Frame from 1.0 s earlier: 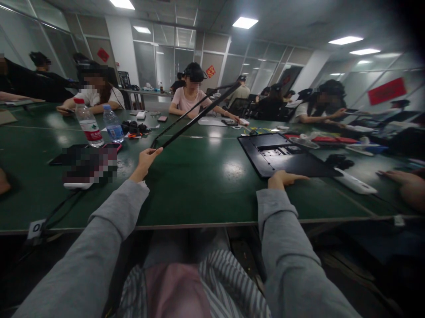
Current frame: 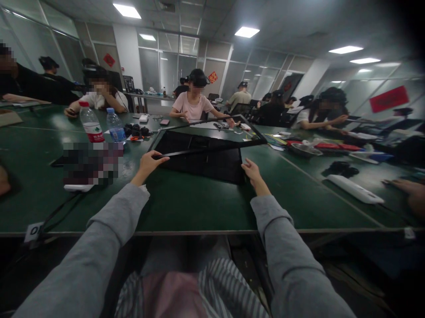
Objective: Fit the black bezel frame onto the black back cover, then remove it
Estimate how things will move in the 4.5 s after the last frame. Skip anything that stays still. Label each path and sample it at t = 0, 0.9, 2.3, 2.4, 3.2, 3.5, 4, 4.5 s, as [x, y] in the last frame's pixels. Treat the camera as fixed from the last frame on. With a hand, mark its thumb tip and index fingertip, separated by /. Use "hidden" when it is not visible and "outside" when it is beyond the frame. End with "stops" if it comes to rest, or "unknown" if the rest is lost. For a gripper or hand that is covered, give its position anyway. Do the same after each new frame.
black bezel frame: [206, 137] [198, 152] [198, 154] [198, 154] [201, 159] [201, 159] [223, 153] [272, 158]
black back cover: hidden [198, 156] [198, 156] [198, 156] [201, 160] [201, 160] [223, 154] [272, 159]
left hand: [168, 158]/[162, 157] [170, 169]/[163, 167] [154, 160]/[154, 157] [154, 160]/[154, 157] [154, 160]/[150, 158] [153, 158]/[152, 158] [150, 158]/[150, 157] [149, 155]/[151, 160]

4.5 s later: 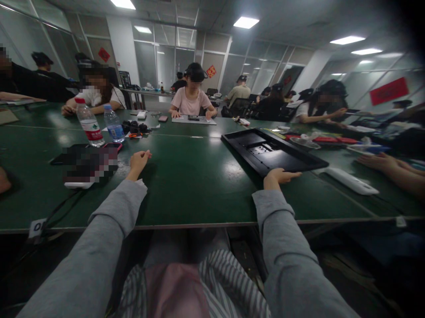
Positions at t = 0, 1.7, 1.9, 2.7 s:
black bezel frame: [271, 152] hidden [207, 130] [192, 154]
black back cover: [271, 153] [280, 158] stops
left hand: [149, 151]/[151, 156] [146, 148]/[141, 146] [148, 146]/[141, 145] [148, 156]/[147, 158]

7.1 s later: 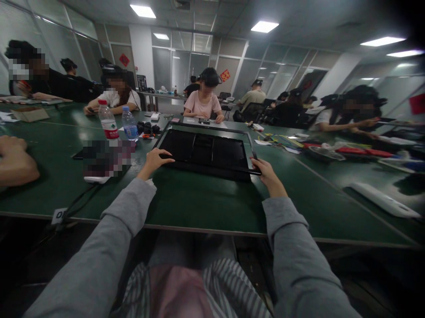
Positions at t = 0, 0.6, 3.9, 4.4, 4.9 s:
black bezel frame: [206, 147] [204, 152] [292, 162] [302, 157] [314, 152]
black back cover: [205, 153] [204, 154] [292, 163] [298, 165] [303, 167]
left hand: [174, 160]/[171, 156] [173, 165]/[171, 162] [153, 152]/[153, 150] stops
right hand: [251, 157]/[251, 158] [248, 166]/[246, 165] [298, 182]/[326, 184] unknown

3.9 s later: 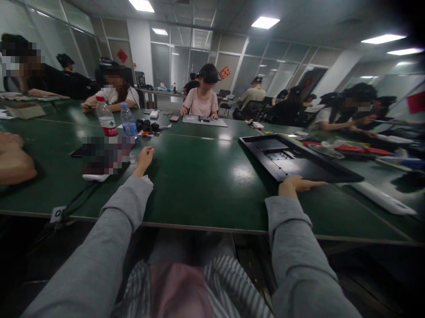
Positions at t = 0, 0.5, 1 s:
black bezel frame: [292, 160] [302, 155] [314, 150]
black back cover: [292, 161] [297, 163] [303, 165]

